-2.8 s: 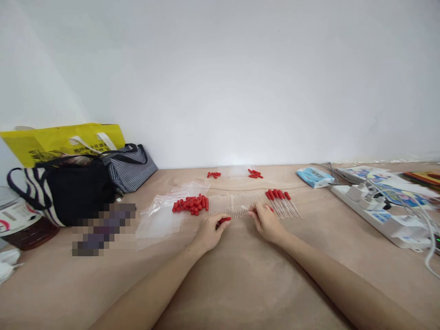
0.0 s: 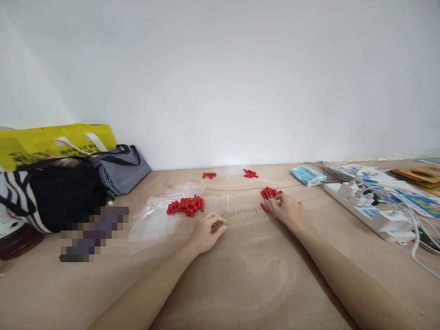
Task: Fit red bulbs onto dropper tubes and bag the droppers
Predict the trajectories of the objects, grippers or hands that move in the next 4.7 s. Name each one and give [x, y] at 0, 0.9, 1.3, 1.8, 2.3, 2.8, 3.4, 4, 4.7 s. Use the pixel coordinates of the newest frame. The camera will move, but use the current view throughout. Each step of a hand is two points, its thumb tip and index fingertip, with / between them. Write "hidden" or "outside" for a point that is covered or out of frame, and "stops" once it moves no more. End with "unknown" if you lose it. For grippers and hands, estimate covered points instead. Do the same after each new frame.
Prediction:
red rubber bulb: [265, 208] [226, 218] [221, 224] [220, 219] [221, 219] [222, 218] [225, 228] [226, 229] [237, 198]
clear dropper tube: hidden hidden hidden [255, 203] [233, 219] [234, 219] [235, 227] [235, 229] [248, 205]
left hand: [224, 227]/[227, 225] [229, 222]/[231, 221] [225, 226]/[227, 227] [223, 222]/[225, 220] [223, 220]/[228, 219] [224, 220]/[228, 218] [229, 229]/[232, 233] [231, 230]/[232, 236] [218, 219]/[217, 205]
right hand: [271, 200]/[274, 201] [229, 220]/[229, 231] [259, 201]/[262, 204] [257, 199]/[259, 204] [241, 222]/[240, 225] [241, 224]/[238, 226] [241, 227]/[240, 232] [238, 228]/[237, 234] [252, 209]/[250, 211]

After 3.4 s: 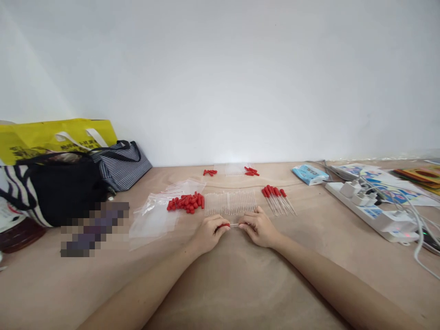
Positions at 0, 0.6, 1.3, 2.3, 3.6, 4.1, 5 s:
red rubber bulb: [225, 225] [226, 227] [237, 196] [260, 191] stops
clear dropper tube: [235, 225] [237, 226] [249, 202] hidden [266, 204] stops
clear dropper tube: hidden hidden hidden hidden [238, 216] [237, 220] [235, 226]
left hand: [229, 226]/[232, 230] [231, 227]/[231, 233] [218, 216]/[217, 202] [223, 224]/[222, 227] [228, 229]/[230, 225] [224, 221]/[226, 222] [229, 227]/[228, 230]
right hand: [241, 225]/[240, 230] [238, 225]/[237, 232] [252, 207]/[250, 209] [258, 197]/[259, 201] [249, 222]/[240, 219] [246, 224]/[242, 226] [242, 227]/[238, 228]

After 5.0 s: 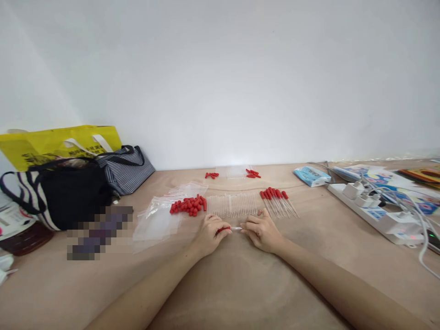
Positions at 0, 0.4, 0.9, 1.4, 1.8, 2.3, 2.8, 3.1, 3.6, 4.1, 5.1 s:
red rubber bulb: [225, 229] [226, 231] [225, 229] [226, 231] [227, 229] [226, 232] [227, 232] [226, 231] [233, 214] [260, 195] [259, 194]
clear dropper tube: [237, 228] [237, 230] [236, 229] [236, 230] [237, 228] [237, 231] [237, 231] [236, 232] [244, 219] [265, 205] hidden
left hand: [231, 230]/[231, 233] [231, 231]/[231, 234] [230, 228]/[230, 233] [234, 233]/[234, 231] [232, 231]/[232, 231] [233, 233]/[232, 234] [233, 232]/[233, 233] [233, 233]/[232, 235] [229, 231]/[227, 214] [227, 232]/[228, 231] [209, 210]/[208, 208]
right hand: [244, 230]/[241, 231] [243, 230]/[242, 235] [242, 228]/[243, 232] [242, 229]/[241, 234] [243, 227]/[242, 230] [241, 231]/[237, 232] [241, 231]/[239, 231] [239, 232]/[237, 233] [249, 221]/[245, 221] [267, 200]/[268, 202] [256, 199]/[259, 203]

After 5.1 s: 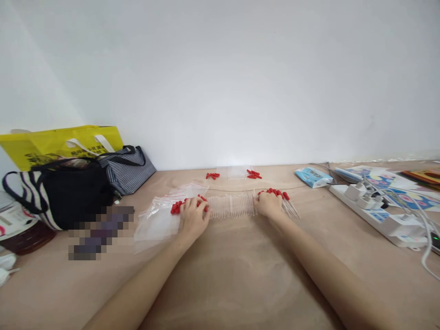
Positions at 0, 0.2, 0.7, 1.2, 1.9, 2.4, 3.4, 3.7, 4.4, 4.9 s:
red rubber bulb: hidden hidden hidden [197, 217] [204, 218] [229, 220] [227, 221] [230, 229] stops
clear dropper tube: [255, 199] [249, 203] [250, 209] [247, 217] [244, 223] [242, 217] [239, 224] [239, 228] stops
left hand: [210, 210]/[209, 208] [208, 205]/[205, 201] [208, 204]/[207, 204] [200, 212]/[202, 213] [204, 219]/[207, 216] [230, 224]/[233, 224] [231, 224]/[232, 226] [234, 230]/[234, 233] stops
right hand: [257, 200]/[260, 204] [254, 208]/[257, 210] [256, 214]/[258, 217] [252, 222]/[248, 219] [252, 223]/[248, 224] [254, 221]/[244, 218] [245, 230]/[237, 226] [247, 229]/[239, 231] [243, 230]/[238, 230] [246, 230]/[242, 230]

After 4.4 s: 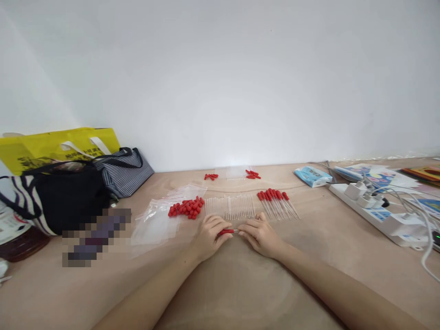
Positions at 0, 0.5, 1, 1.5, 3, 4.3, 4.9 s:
red rubber bulb: [227, 231] [228, 232] [227, 226] [260, 197] stops
clear dropper tube: [237, 231] [239, 232] [238, 227] [265, 207] hidden [266, 207] [266, 207]
clear dropper tube: hidden hidden hidden hidden [251, 203] [240, 228] [239, 226]
left hand: [232, 234]/[234, 231] [233, 235]/[235, 233] [229, 228]/[232, 228] [225, 227]/[227, 221] [197, 204]/[192, 208] [228, 228]/[233, 228] [230, 227]/[235, 228]
right hand: [242, 232]/[237, 232] [245, 232]/[241, 232] [244, 230]/[239, 229] [269, 204]/[268, 201] [251, 203]/[255, 207] [250, 231]/[243, 229] [248, 231]/[241, 228]

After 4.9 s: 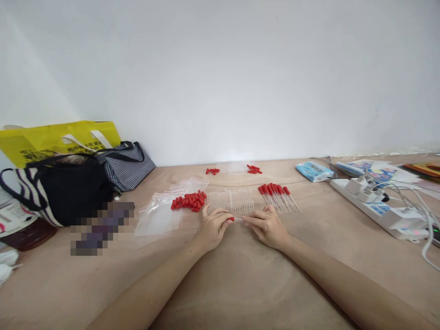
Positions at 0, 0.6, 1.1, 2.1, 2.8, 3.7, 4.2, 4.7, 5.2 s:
red rubber bulb: [230, 219] [229, 224] [229, 225] [230, 222] [260, 189] [256, 191] stops
clear dropper tube: [240, 219] [239, 224] [238, 224] [239, 222] hidden hidden hidden [262, 202] [262, 202]
red rubber bulb: hidden hidden hidden hidden hidden hidden hidden [206, 202] [229, 218]
clear dropper tube: hidden hidden hidden hidden hidden hidden [249, 196] [252, 211] [247, 215]
left hand: [231, 220]/[236, 221] [233, 225]/[234, 229] [235, 226]/[234, 229] [234, 224]/[235, 224] [230, 226]/[231, 226] [230, 226]/[231, 226] [204, 207]/[208, 202] [205, 204]/[209, 202] [230, 221]/[233, 219]
right hand: [249, 224]/[242, 221] [250, 222]/[241, 224] [250, 224]/[242, 225] [245, 225]/[240, 224] [265, 196]/[266, 195] [250, 197]/[255, 202] [250, 196]/[254, 204] [254, 214]/[259, 220] [254, 218]/[248, 216]

